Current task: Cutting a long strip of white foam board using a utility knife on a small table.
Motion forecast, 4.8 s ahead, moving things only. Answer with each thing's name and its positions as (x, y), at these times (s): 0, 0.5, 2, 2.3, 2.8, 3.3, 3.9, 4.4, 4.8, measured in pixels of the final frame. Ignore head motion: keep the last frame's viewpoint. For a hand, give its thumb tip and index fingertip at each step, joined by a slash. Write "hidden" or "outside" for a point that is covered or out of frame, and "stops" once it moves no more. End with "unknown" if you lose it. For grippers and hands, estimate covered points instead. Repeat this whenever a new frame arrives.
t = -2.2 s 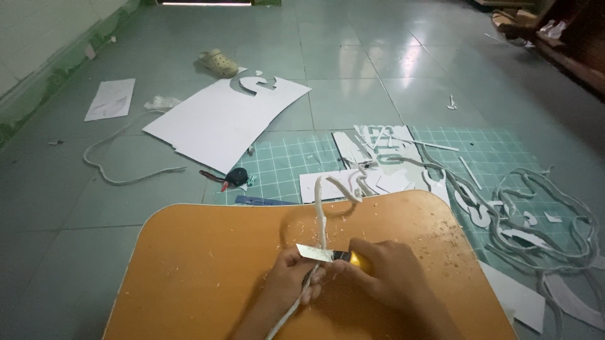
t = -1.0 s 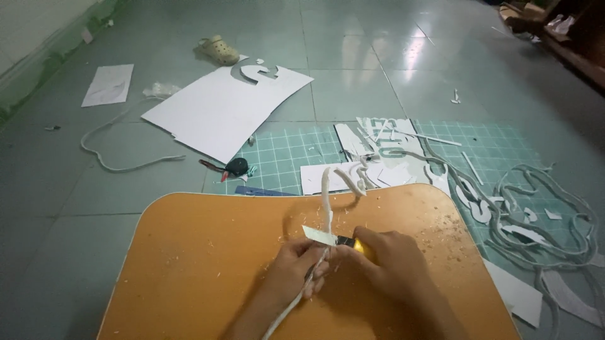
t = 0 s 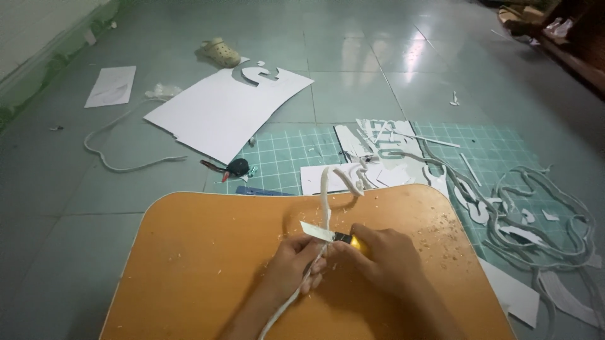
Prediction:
yellow utility knife: (343, 238) (354, 221) (342, 249) (342, 243) (341, 250) (343, 249) (338, 247) stops
right hand: (339, 245)/(361, 251) (348, 227)/(365, 238) (333, 258)/(360, 265) (333, 251)/(361, 260) (334, 258)/(361, 261) (337, 258)/(362, 260) (334, 257)/(347, 255) stops

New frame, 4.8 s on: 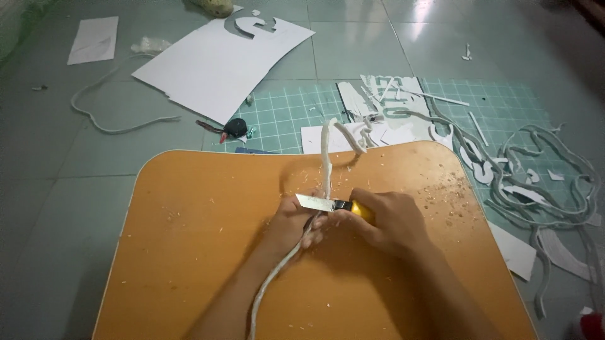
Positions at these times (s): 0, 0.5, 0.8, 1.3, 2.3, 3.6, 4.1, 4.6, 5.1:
yellow utility knife: (342, 205) (341, 201) (345, 200) (346, 193) (348, 195) (356, 187) (348, 206) (348, 198) (343, 208)
long white foam strip: (327, 191) (326, 188) (326, 184) (329, 177) (331, 179) (334, 191) (327, 187) (327, 183) (327, 189)
right hand: (340, 215)/(352, 212) (338, 210)/(352, 212) (343, 209)/(355, 207) (345, 202)/(356, 200) (342, 202)/(370, 211) (350, 194)/(372, 199) (342, 216)/(365, 216) (341, 206)/(367, 208) (335, 218)/(366, 219)

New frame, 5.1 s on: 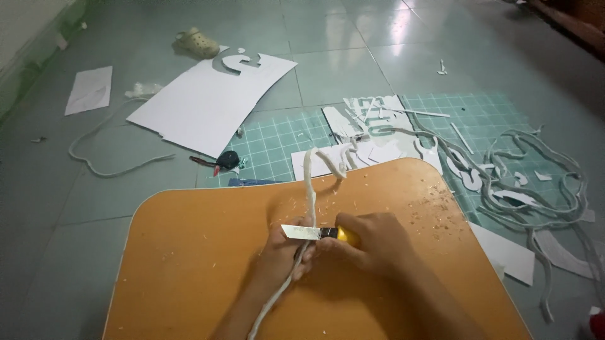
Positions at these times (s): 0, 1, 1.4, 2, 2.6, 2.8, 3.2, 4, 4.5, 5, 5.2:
left hand: (310, 217)/(313, 243) (311, 221)/(310, 239) (311, 222)/(313, 241) (311, 221)/(314, 235) (313, 231)/(318, 241) (311, 228)/(315, 238) (311, 220)/(311, 242) (314, 225)/(314, 241) stops
right hand: (322, 243)/(353, 241) (323, 244)/(351, 243) (327, 242)/(348, 240) (324, 244)/(352, 245) (335, 230)/(341, 231) (329, 239)/(341, 239) (326, 243)/(356, 243) (325, 241)/(350, 244) (328, 237)/(354, 238) (324, 242)/(351, 243) (323, 241)/(352, 241)

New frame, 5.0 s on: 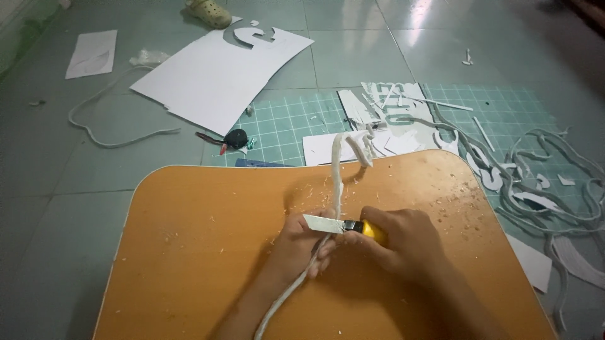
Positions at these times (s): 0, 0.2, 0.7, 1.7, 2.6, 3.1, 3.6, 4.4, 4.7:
yellow utility knife: (354, 227) (353, 224) (356, 224) (356, 215) (357, 214) (353, 216) (356, 203) (354, 216) (353, 213)
long white foam strip: (337, 208) (337, 207) (338, 206) (325, 197) (337, 194) (337, 196) (341, 187) (337, 198) (336, 197)
left hand: (338, 216)/(334, 240) (337, 217)/(336, 239) (340, 219)/(344, 242) (322, 207)/(332, 226) (334, 216)/(328, 240) (333, 215)/(324, 243) (334, 218)/(325, 245) (337, 216)/(326, 243) (330, 210)/(327, 241)
right hand: (345, 236)/(374, 239) (344, 235)/(375, 236) (348, 234)/(372, 238) (346, 225)/(380, 230) (351, 225)/(374, 228) (347, 226)/(372, 229) (353, 212)/(361, 208) (349, 225)/(373, 232) (348, 224)/(369, 224)

